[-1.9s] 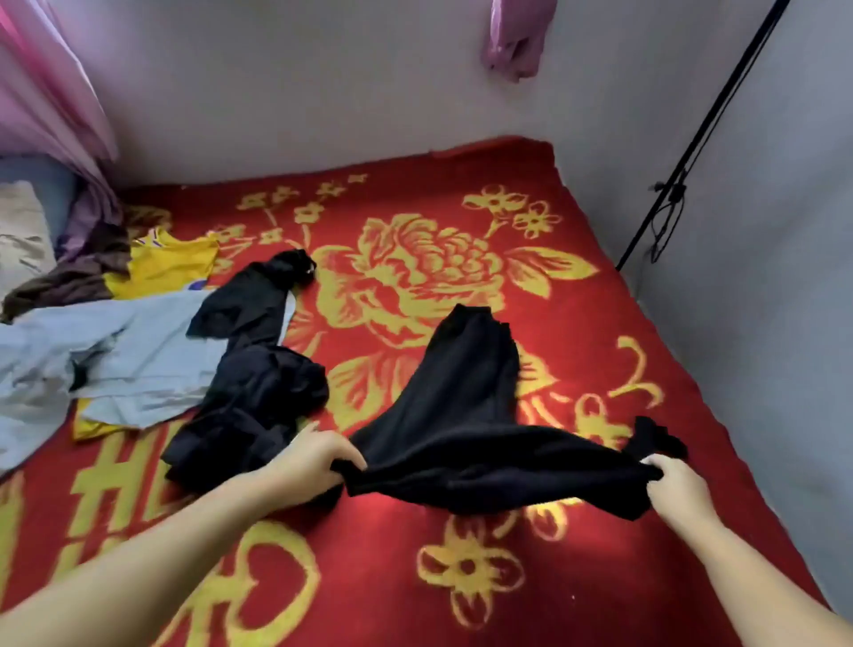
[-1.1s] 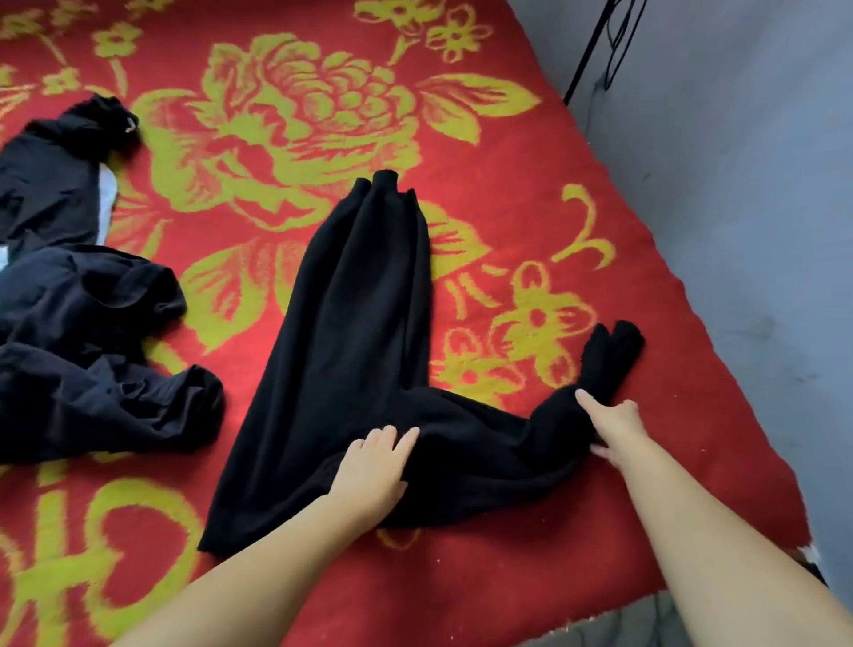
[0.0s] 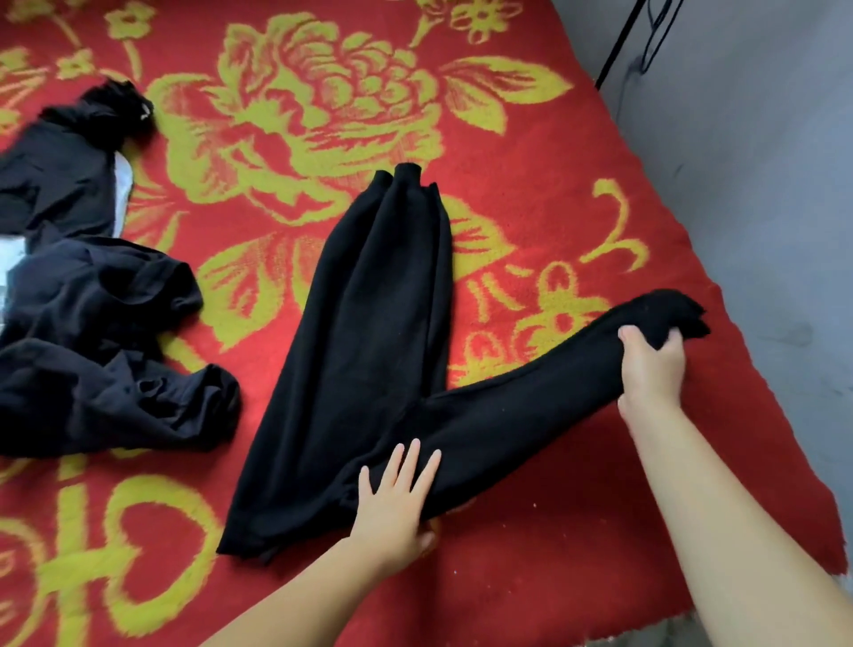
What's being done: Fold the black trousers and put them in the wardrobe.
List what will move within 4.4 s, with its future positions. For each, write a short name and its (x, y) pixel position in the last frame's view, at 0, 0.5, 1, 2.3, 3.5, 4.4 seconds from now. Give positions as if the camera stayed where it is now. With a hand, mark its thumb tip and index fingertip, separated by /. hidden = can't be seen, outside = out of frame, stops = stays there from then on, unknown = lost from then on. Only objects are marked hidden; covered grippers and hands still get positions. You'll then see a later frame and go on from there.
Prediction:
black trousers: (393, 400) (348, 353) (360, 365) (340, 479) (338, 422) (328, 522)
left hand: (431, 523)/(433, 444) (324, 464)/(335, 440) (287, 511)/(299, 510) (284, 426)/(322, 378) (302, 518)/(294, 449) (240, 564)/(271, 560)
right hand: (621, 328)/(659, 316) (381, 394)/(373, 346) (384, 494)/(350, 437) (367, 523)/(332, 460) (336, 545)/(326, 465) (374, 564)/(350, 548)

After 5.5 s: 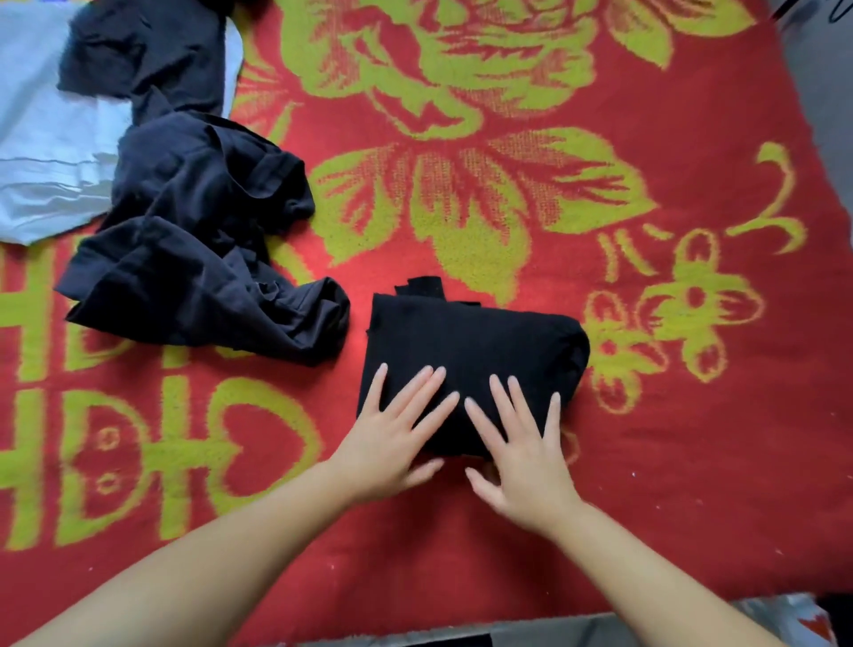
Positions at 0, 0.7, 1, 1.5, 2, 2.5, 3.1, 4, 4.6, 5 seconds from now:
black trousers: (469, 367) (458, 413) outside hidden hidden hidden outside outside stops
left hand: (432, 455)/(448, 388) (403, 405)/(415, 337) (265, 556)/(244, 455) outside unknown
right hand: (471, 469)/(471, 396) (505, 390)/(472, 335) (380, 494)/(310, 426) outside unknown

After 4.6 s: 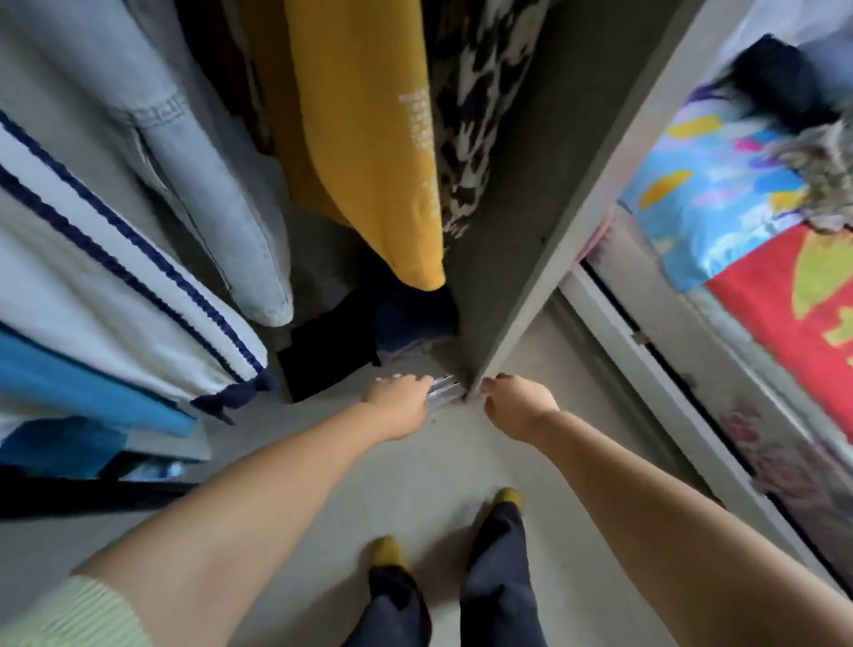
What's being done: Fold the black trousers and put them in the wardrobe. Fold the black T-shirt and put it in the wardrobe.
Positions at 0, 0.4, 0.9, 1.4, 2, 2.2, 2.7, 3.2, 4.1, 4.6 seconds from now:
left hand: (420, 396)/(424, 385) (625, 423)/(627, 411) outside outside outside outside outside outside outside outside
right hand: (491, 392)/(482, 387) (757, 487)/(742, 497) outside outside outside outside outside outside outside unknown

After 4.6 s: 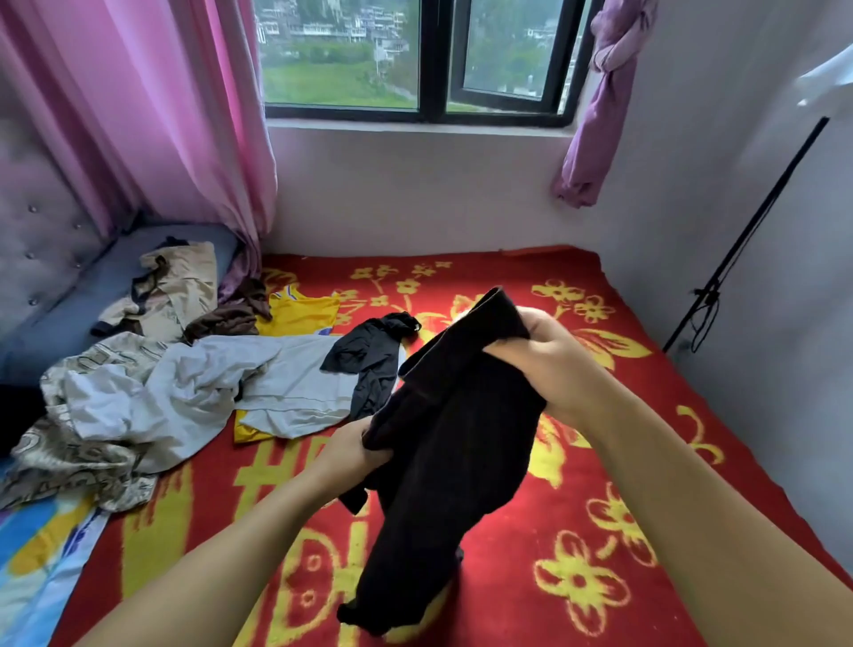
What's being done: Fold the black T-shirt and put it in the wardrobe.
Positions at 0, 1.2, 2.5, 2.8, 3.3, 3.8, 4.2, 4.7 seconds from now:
black T-shirt: (446, 454) (487, 477) (424, 439) (404, 450) (431, 424) (435, 426) (437, 394) (449, 370)
left hand: (395, 450)/(382, 452) (478, 447)/(476, 428) (388, 338)/(419, 371) (413, 325)/(411, 365) (362, 396)/(346, 427) (361, 344)/(344, 381) (273, 277)/(269, 303) (217, 346)/(223, 346)
right hand: (469, 340)/(456, 341) (486, 334)/(460, 347) (454, 316)/(433, 317) (464, 242)/(454, 241) (590, 222)/(592, 213) (600, 203)/(595, 210) (581, 201)/(568, 227) (619, 180)/(613, 212)

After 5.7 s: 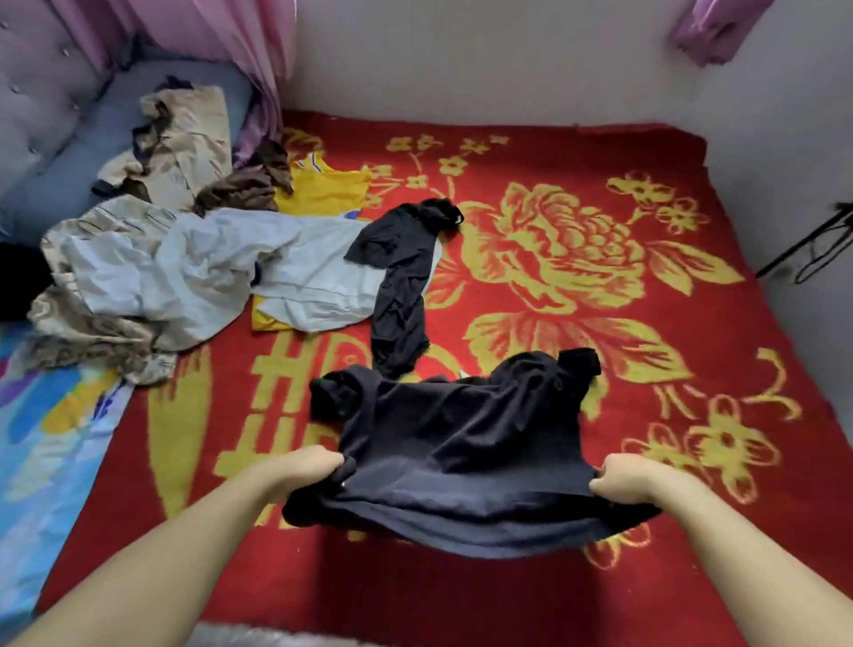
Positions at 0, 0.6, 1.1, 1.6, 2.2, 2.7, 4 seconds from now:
black T-shirt: (467, 454) (470, 452) (474, 474) (474, 439) (409, 373) (369, 369) (274, 310)
left hand: (333, 470)/(336, 478) (431, 389)/(436, 363) (445, 409)/(446, 396) (421, 361)/(416, 353) (303, 183)/(284, 164) (158, 45)/(186, 70) outside
right hand: (596, 479)/(606, 488) (499, 370)/(488, 364) (506, 405)/(507, 397) (528, 348)/(540, 342) (604, 287)/(578, 263) (648, 38)/(645, 54) (437, 263)/(396, 249)

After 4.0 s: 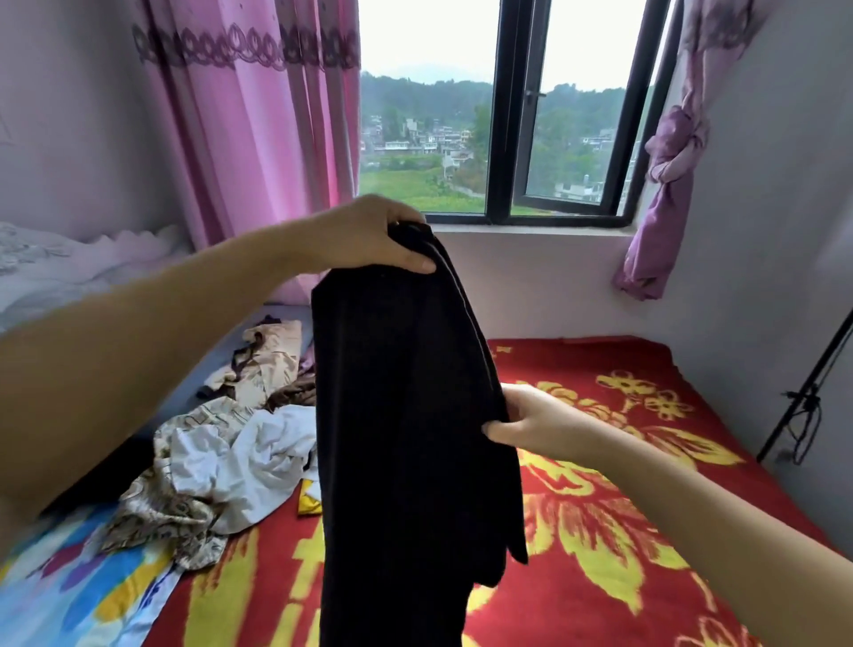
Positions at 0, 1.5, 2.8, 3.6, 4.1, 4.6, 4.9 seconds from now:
black T-shirt: (407, 447) (556, 354) (521, 603) (532, 599) (532, 604) (533, 641) (534, 642)
left hand: (436, 267)/(433, 252) (503, 212)/(488, 213) outside (517, 623)/(504, 603) outside outside outside
right hand: (482, 425)/(459, 419) (747, 323)/(728, 310) outside outside outside outside outside

